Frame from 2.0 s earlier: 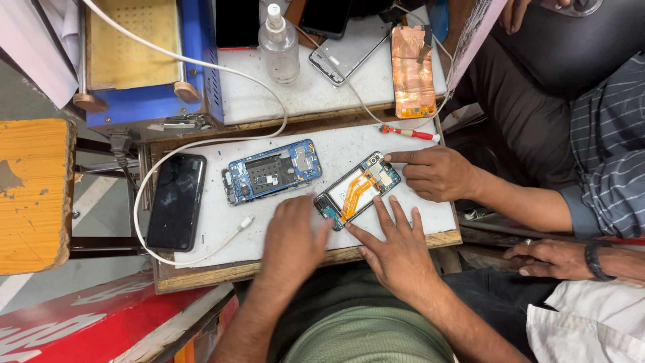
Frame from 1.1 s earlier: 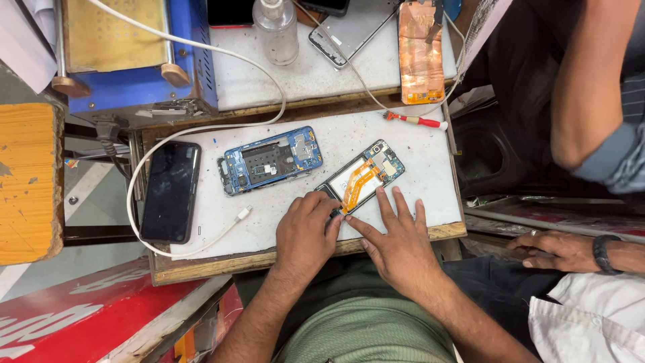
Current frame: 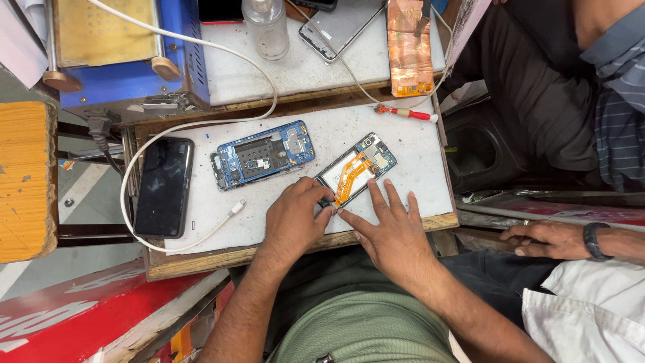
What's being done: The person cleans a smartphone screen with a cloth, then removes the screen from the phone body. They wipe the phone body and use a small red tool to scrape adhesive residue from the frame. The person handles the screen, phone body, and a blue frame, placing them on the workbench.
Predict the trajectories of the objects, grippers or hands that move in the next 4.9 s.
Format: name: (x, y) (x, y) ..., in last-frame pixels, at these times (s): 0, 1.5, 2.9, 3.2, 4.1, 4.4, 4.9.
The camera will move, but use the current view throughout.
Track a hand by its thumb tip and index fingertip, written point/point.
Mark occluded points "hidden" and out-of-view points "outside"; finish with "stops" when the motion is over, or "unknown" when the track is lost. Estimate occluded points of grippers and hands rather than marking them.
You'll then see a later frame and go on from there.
left hand: (333, 212)/(328, 200) (328, 224)/(331, 206) (345, 211)/(339, 206) (346, 210)/(339, 204) (345, 212)/(340, 202) (345, 211)/(340, 202) (334, 203)/(331, 195)
right hand: (357, 237)/(340, 213) (393, 203)/(388, 180) (394, 194)/(388, 171) stops

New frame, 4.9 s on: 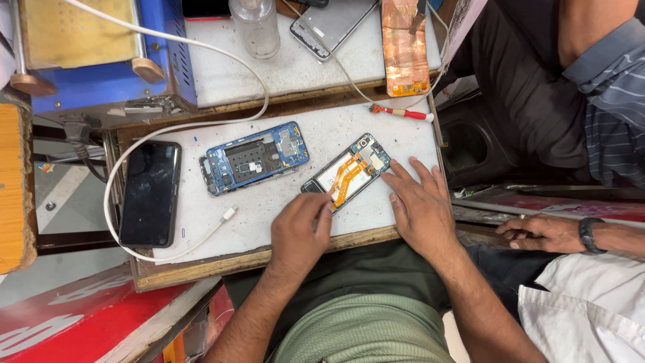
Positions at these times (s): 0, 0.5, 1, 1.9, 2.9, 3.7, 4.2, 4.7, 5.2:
blue phone frame: (256, 157) (256, 157) (256, 157) (256, 157) (256, 157) (256, 157) (256, 157) (256, 152) (256, 144)
left hand: (328, 205)/(325, 197) (316, 205)/(315, 193) (318, 215)/(317, 205) (191, 209)/(185, 201) (139, 125)/(126, 125) (152, 144)/(139, 138) (329, 221)/(318, 181) (263, 182)/(255, 170) (255, 168)/(250, 166)
right hand: (394, 196)/(385, 175) (393, 197)/(384, 177) (392, 199)/(382, 181) (391, 198)/(380, 181) (392, 197)/(380, 177) (390, 196)/(383, 170) (392, 181)/(389, 158) (392, 190)/(396, 163) (385, 186)/(380, 165)

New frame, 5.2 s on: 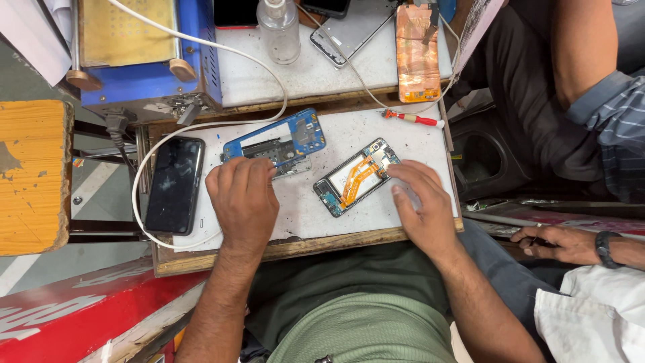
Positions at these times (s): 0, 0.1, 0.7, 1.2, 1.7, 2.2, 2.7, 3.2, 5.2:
blue phone frame: (274, 143) (285, 142) (309, 162) (316, 168) (321, 172) (345, 174) (348, 182) (353, 188) (386, 185)
teal HD+ Combo box: hidden hidden hidden hidden (135, 217) (178, 237) (215, 216) (250, 177) (251, 178)
left hand: (272, 167)/(267, 164) (281, 174)/(281, 171) (328, 189)/(325, 175) (290, 190)/(288, 180) (297, 196)/(295, 185) (165, 236)/(147, 243) (197, 222)/(160, 207) (227, 177)/(205, 154) outside
right hand: (396, 190)/(392, 169) (378, 182)/(373, 155) (336, 159)/(330, 130) (342, 151)/(356, 98) (347, 155)/(352, 115) (370, 158)/(375, 126) (373, 166)/(376, 134) (380, 176)/(386, 137) (415, 140)/(376, 126)

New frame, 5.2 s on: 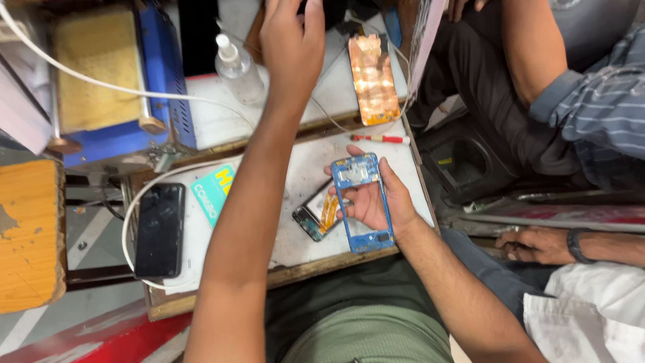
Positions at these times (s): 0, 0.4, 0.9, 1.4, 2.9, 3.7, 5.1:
pinkish patterned cloth: hidden (192, 290) (287, 225) (286, 225) (314, 271) (318, 270) (356, 203)
left hand: (315, 3)/outside (147, 276)/(123, 278) (356, 179)/(357, 167) (354, 186)/(357, 169) (357, 182)/(357, 173) stops
right hand: (385, 156)/(348, 147) (378, 164)/(343, 151) (373, 165)/(343, 151) (374, 168)/(342, 153) (373, 168)/(342, 153) (375, 165)/(341, 152) (386, 169)/(341, 165)

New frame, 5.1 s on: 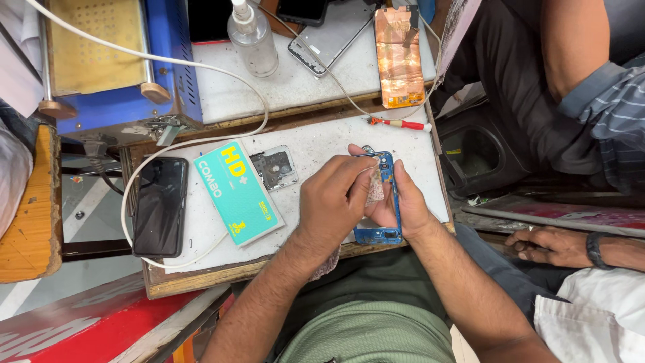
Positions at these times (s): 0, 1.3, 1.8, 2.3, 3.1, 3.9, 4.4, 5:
blue phone frame: (376, 199) (373, 239) (364, 214) (373, 233) (356, 224) (356, 233) (350, 224) (351, 226)
pinkish patterned cloth: (371, 192) (336, 261) (329, 267) (356, 238) (339, 233) (323, 245) (335, 241) (335, 249)
small red screwdriver: (401, 123) (401, 123) (401, 123) (401, 123) (401, 123) (370, 162) (316, 223) (323, 217)
left hand: (371, 173)/(373, 162) (339, 219)/(349, 205) (348, 227)/(349, 211) (353, 212)/(352, 198) (344, 185)/(344, 170) (369, 167)/(362, 153) (337, 211)/(332, 203) (340, 202)/(336, 198)
right hand: (403, 157)/(353, 149) (375, 210)/(386, 161) (368, 220)/(387, 171) (381, 216)/(361, 186) (362, 191)/(351, 177) (354, 190)/(347, 190) (350, 195)/(336, 183) (352, 199)/(337, 188)

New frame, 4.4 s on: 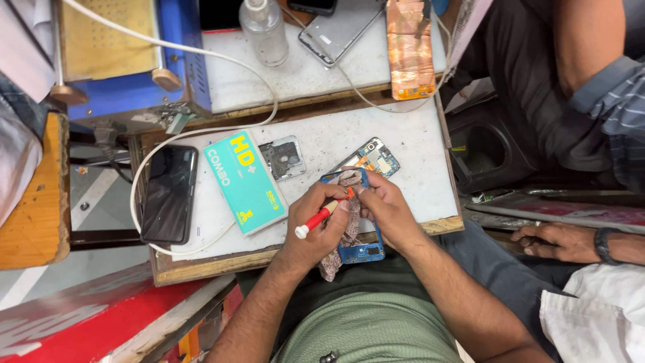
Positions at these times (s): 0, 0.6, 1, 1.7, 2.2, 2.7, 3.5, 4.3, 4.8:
pinkish patterned cloth: (341, 234) (341, 242) (340, 242) (345, 230) (344, 235) (343, 238) (343, 235) (345, 215) (350, 217)
small red screwdriver: (324, 214) (330, 208) (331, 205) (323, 208) (329, 203) (332, 204) (330, 200) (308, 201) (318, 203)
left hand: (344, 203)/(340, 195) (347, 194)/(343, 190) (350, 192)/(345, 189) (344, 194)/(340, 194) (348, 190)/(343, 190) (349, 190)/(345, 191) (349, 188)/(346, 188) (330, 187)/(330, 187) (339, 189)/(339, 186)
right hand: (357, 188)/(342, 175) (358, 192)/(344, 181) (359, 193)/(344, 182) (359, 197)/(347, 184) (359, 199)/(346, 183) (357, 198)/(344, 184) (358, 195)/(346, 180) (362, 193)/(349, 182) (372, 189)/(353, 186)

